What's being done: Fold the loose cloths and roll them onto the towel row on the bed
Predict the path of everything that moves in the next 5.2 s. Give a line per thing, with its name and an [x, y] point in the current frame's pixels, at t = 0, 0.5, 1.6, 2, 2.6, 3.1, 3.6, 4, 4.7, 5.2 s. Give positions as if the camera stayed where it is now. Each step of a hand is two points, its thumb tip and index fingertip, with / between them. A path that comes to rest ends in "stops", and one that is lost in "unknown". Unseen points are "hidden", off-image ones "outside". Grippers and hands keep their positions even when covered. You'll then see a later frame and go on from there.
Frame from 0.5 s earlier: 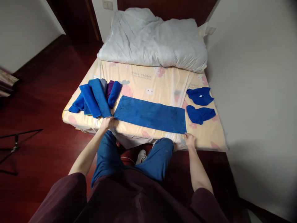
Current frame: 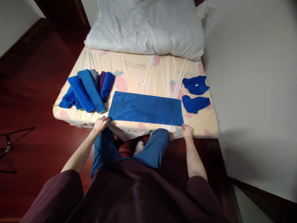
left hand: [108, 122]/[111, 121] [126, 123]/[129, 122] [126, 101]/[123, 96] [120, 97]/[120, 99] [121, 110]/[119, 104] [115, 121]/[113, 114] [110, 138]/[107, 131] [111, 138]/[108, 131] [110, 138]/[108, 132] [113, 135]/[113, 128]
right hand: [182, 128]/[181, 128] [156, 123]/[154, 121] [157, 104]/[159, 100] [172, 99]/[175, 97] [179, 121]/[183, 117] [171, 126]/[175, 122] [158, 141]/[165, 137] [152, 140]/[155, 135] [149, 124]/[147, 124] [148, 122]/[148, 122]

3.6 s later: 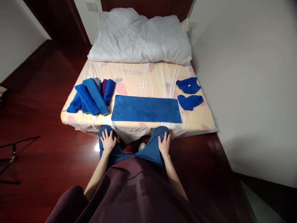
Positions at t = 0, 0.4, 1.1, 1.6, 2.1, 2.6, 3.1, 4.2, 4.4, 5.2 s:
long blue towel with white tag: [147, 109] [147, 109] [148, 109] [148, 109] [148, 108] [147, 109] [148, 107] [141, 90] [142, 91] [143, 115]
left hand: [114, 137]/[111, 131] [115, 137]/[112, 131] [115, 137]/[112, 131] [117, 133]/[117, 128] [145, 100]/[147, 100] [149, 98]/[149, 97] [150, 94]/[150, 91] [106, 53]/[104, 52] [104, 55]/[104, 56] [113, 92]/[111, 89]
right hand: [159, 137]/[166, 132] [154, 135]/[156, 131] [149, 122]/[147, 122] [149, 120]/[148, 120] [149, 121]/[147, 121] [148, 121]/[147, 121] [149, 121]/[148, 122] [183, 68]/[187, 66] [181, 71]/[186, 69] [179, 104]/[184, 100]

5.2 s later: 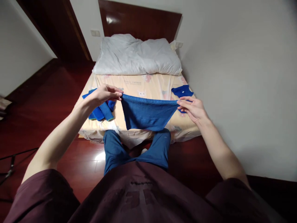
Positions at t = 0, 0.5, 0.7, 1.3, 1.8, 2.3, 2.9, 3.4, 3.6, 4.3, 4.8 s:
long blue towel with white tag: [148, 113] [142, 98] [146, 81] [141, 111] [141, 111] [141, 112] [140, 115] [141, 114] [142, 114] [141, 113] [143, 109]
left hand: [124, 94]/[122, 93] [129, 79]/[127, 77] [126, 75]/[126, 73] [127, 121]/[126, 121] [125, 121]/[124, 122] [129, 112]/[127, 115] [133, 99]/[132, 100] [135, 99]/[134, 99] [135, 100]/[135, 99] [134, 100]/[134, 99] [135, 94]/[133, 95]
right hand: [176, 102]/[180, 99] [165, 84]/[167, 86] [168, 84]/[169, 85] [151, 123]/[153, 123] [152, 126]/[154, 125] [151, 112]/[153, 112] [152, 103]/[153, 104] [153, 101]/[153, 102] [152, 101]/[153, 102] [152, 101]/[153, 102] [156, 98]/[156, 100]

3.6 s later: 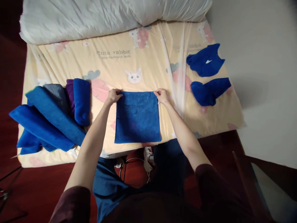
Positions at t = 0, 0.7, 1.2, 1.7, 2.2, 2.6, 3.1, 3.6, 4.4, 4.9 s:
long blue towel with white tag: [138, 117] [137, 118] [138, 119] [139, 183] outside [136, 131] [134, 113] [133, 116] [132, 120] [135, 129]
left hand: [122, 95]/[122, 93] [121, 96]/[120, 94] [118, 94]/[116, 95] [32, 213]/[44, 177] outside [111, 111]/[106, 108] [118, 95]/[115, 87] [124, 144]/[122, 132] [116, 142]/[119, 138] [113, 152]/[119, 145]
right hand: [153, 92]/[154, 94] [152, 93]/[154, 96] [162, 95]/[162, 96] [223, 163]/[208, 148] [252, 216]/[234, 188] [154, 100]/[157, 100] [142, 90]/[144, 84] [156, 133]/[155, 124] [155, 135]/[151, 132] [158, 146]/[154, 140]

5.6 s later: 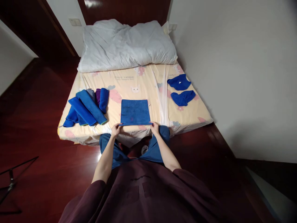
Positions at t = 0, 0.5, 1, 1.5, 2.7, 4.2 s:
left hand: [122, 125]/[122, 125] [121, 124]/[121, 125] [122, 125]/[120, 123] [124, 127]/[128, 121] [120, 127]/[121, 127] [124, 128]/[127, 123]

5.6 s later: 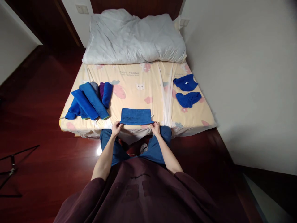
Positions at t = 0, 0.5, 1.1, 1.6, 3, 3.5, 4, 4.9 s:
long blue towel with white tag: [136, 117] [136, 119] [136, 119] [135, 122] [135, 120] [132, 115] [115, 99] [104, 96]
left hand: [122, 123]/[122, 122] [122, 122]/[120, 121] [125, 126]/[127, 119] [121, 128]/[126, 123] [124, 120]/[122, 123] [121, 112]/[119, 112] [109, 91]/[108, 88] [118, 114]/[121, 108]
right hand: [151, 124]/[150, 124] [150, 122]/[151, 125] [148, 126]/[146, 120] [151, 126]/[147, 122] [149, 122]/[145, 118] [145, 121]/[143, 118] [119, 112]/[119, 109] [132, 115]/[135, 111]

